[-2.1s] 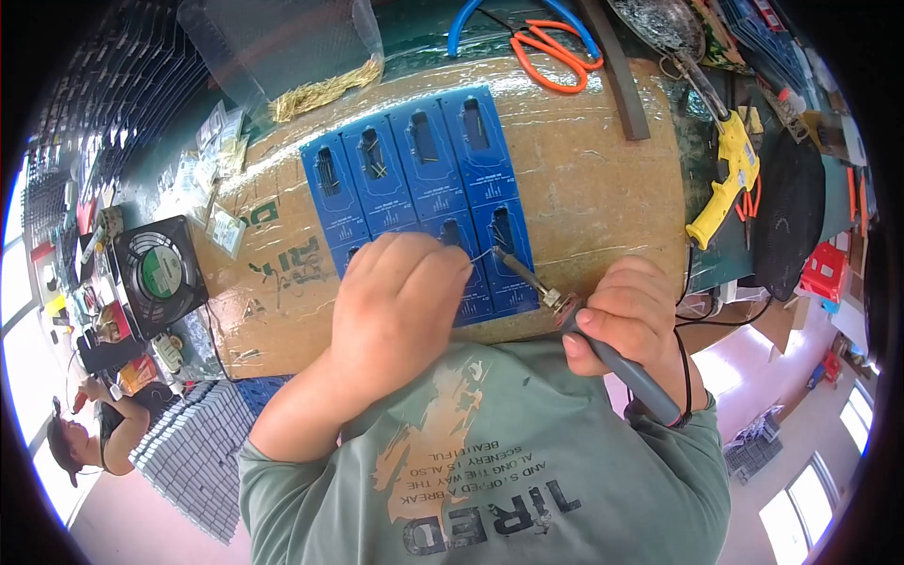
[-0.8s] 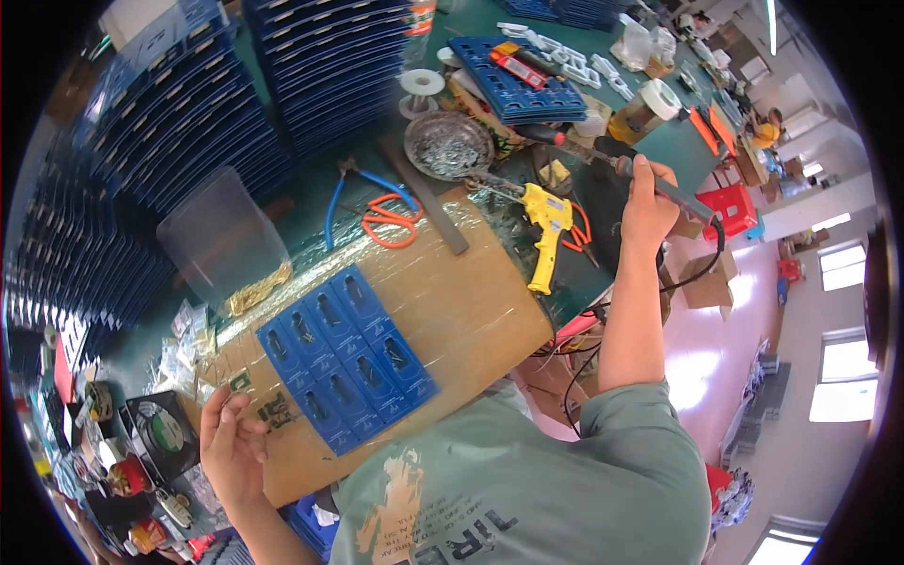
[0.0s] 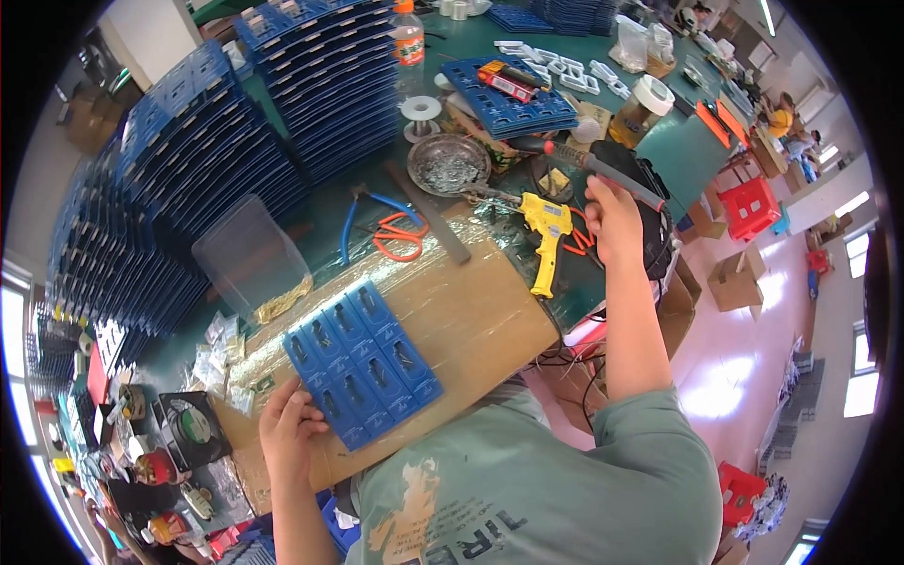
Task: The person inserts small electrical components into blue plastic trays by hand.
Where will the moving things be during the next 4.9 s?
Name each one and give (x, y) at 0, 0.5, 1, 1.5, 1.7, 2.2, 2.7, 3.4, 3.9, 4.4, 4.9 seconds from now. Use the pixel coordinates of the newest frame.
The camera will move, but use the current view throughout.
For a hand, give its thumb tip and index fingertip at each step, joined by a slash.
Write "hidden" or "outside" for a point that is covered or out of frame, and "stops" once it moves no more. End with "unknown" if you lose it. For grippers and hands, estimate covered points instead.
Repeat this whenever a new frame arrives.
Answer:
blue circuit board panel: (362, 364) (363, 361) (364, 361) (368, 363) (369, 363) (369, 364) (371, 365) (381, 363) (369, 336) (256, 406) (148, 301)
thin solder wire: (294, 421) (321, 448) (320, 449) (317, 452) (311, 445) (299, 423) (309, 442) (324, 467) (267, 510) (195, 557) hidden
left hand: (296, 394)/(298, 379) (307, 393)/(307, 375) (309, 397)/(308, 380) (311, 401)/(311, 382) (301, 391)/(306, 375) (280, 364)/(292, 354) (287, 364)/(297, 353) (324, 406)/(326, 400) (302, 413)/(295, 400) (194, 497)/(184, 504) (155, 463)/(154, 451)
right hand: (589, 180)/(589, 174) (407, 310)/(402, 297) (405, 316)/(398, 309) (409, 302)/(401, 308) (403, 296)/(399, 306) (382, 274)/(386, 287) (378, 280)/(390, 289) (422, 328)/(426, 336) (415, 302)/(415, 302) (300, 366)/(268, 317) (182, 266)/(194, 271)

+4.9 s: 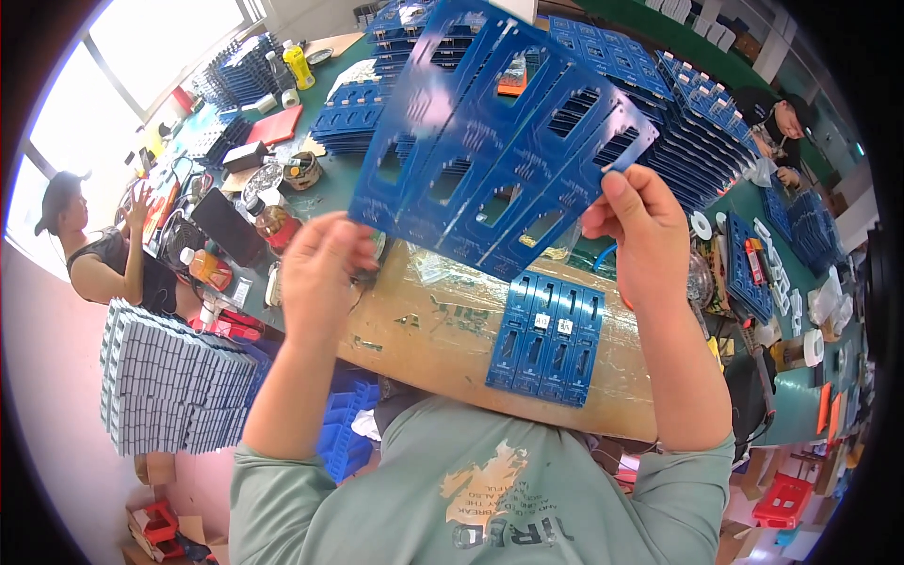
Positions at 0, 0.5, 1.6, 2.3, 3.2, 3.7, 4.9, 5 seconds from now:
blue circuit board panel: (494, 141) (338, 72) (354, 99) (357, 104) (367, 110) stops
blue circuit board panel: hidden hidden hidden hidden (298, 389) (298, 389) (261, 391) (240, 392)
left hand: (346, 227)/(352, 220) (290, 141)/(294, 141) (334, 123)/(335, 122) (337, 126)/(328, 127) (287, 98)/(276, 89) (219, 361)/(216, 352) (249, 430)/(251, 429) (231, 436)/(233, 434)
right hand: (610, 176)/(600, 184) (587, 118)/(563, 113) (635, 341)/(629, 333) unknown

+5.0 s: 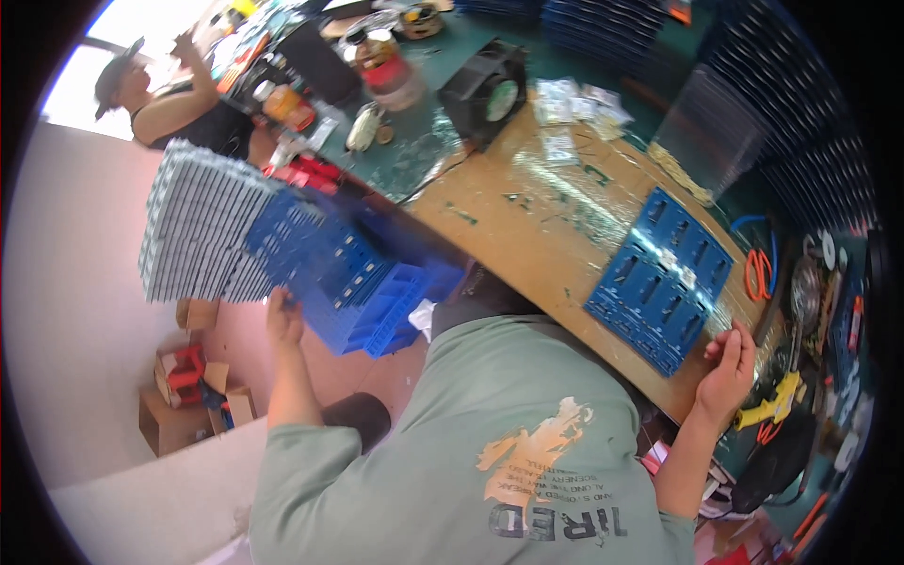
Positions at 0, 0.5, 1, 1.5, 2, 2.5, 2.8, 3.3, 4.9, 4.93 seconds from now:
blue circuit board panel: (299, 244) (569, 319) (687, 312) (642, 284) (647, 282) (660, 272) (670, 277) stops
left hand: (278, 289)/(280, 287) (499, 264)/(492, 248) (674, 215)/(665, 188) (612, 238)/(612, 219) (606, 241)/(610, 212) (639, 187)/(645, 172) (677, 176)/(674, 173) (670, 189)/(664, 181) (703, 202)/(701, 212) (702, 201)/(700, 211)
right hand: (737, 336)/(733, 322) (720, 354)/(745, 317) (741, 341)/(732, 332) (687, 320)/(699, 304) (687, 320)/(704, 299) (636, 327)/(656, 292) (654, 319)/(672, 297) (675, 324)/(692, 308) (710, 228)/(710, 220) (710, 234)/(710, 224)

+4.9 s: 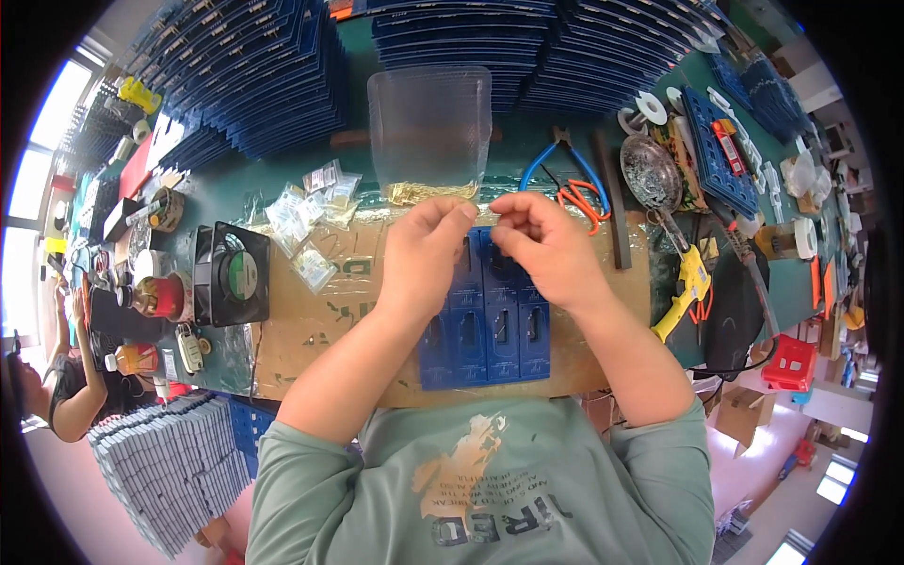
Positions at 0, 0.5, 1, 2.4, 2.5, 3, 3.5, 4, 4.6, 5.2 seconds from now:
bunch of small gold pins: (475, 212) (499, 251) (500, 249) (501, 254) (503, 253) (503, 254) (503, 254) (504, 256) (511, 266) (519, 276)
left hand: (468, 209)/(475, 215) (492, 245)/(497, 254) (489, 241)/(492, 254) (494, 243)/(500, 248) (494, 244)/(501, 248) (495, 243)/(503, 248) (496, 244)/(505, 248) (497, 245)/(508, 248) (500, 250)/(506, 257) (524, 287)/(516, 289)
right hand: (500, 227)/(496, 215) (552, 244)/(549, 238) (547, 233)/(547, 227) (552, 227)/(542, 218) (554, 233)/(542, 221) (544, 241)/(536, 226) (538, 239)/(532, 221) (559, 250)/(543, 226) (534, 257)/(526, 237) (531, 275)/(534, 271)

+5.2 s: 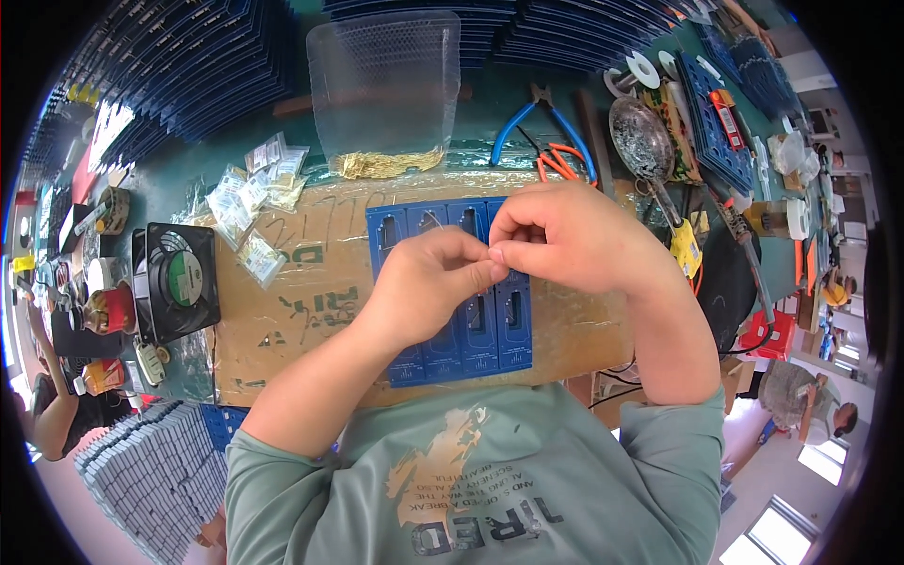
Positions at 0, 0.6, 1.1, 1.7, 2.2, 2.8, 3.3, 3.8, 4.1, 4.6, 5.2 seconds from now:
bunch of small gold pins: (493, 256) hidden hidden hidden hidden hidden (487, 239) (487, 234) (486, 231) (483, 235) (480, 240)
left hand: (499, 267)/(489, 270) (498, 266)/(491, 264) (477, 232)/(476, 238) (479, 231)/(478, 237) unknown
right hand: (507, 256)/(510, 249) (537, 226)/(541, 223) (516, 232)/(520, 230) (518, 234)/(525, 232) (514, 236)/(525, 230) (512, 239)/(521, 234) (501, 240)/(515, 239) (505, 236)/(521, 232) (497, 241)/(506, 234) (486, 262)/(488, 229) (487, 252)/(486, 248)

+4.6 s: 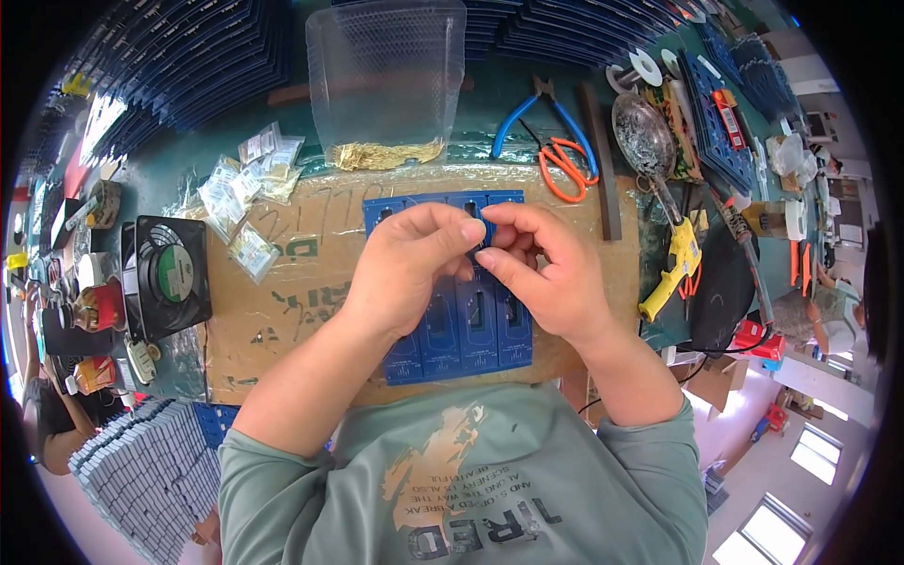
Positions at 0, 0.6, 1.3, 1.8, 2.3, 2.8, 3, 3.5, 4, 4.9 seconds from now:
bunch of small gold pins: (484, 229) (480, 234) hidden hidden hidden hidden (468, 210) hidden hidden (460, 199)
left hand: (472, 223)/(473, 230) (464, 222)/(468, 226) (455, 209)/(453, 216) (456, 209)/(459, 213) (457, 209)/(458, 217) (457, 213)/(459, 216) (452, 209)/(455, 212) (421, 182)/(424, 190) (420, 181)/(421, 193) (441, 199)/(450, 206)
right hand: (487, 257)/(488, 223) (487, 246)/(486, 243) (517, 217)/(521, 216) (508, 215)/(520, 211) (505, 210)/(519, 204) (476, 232)/(472, 194) (472, 232)/(467, 199) (482, 194)/(484, 185) (479, 199)/(482, 194) (471, 209)/(469, 189)

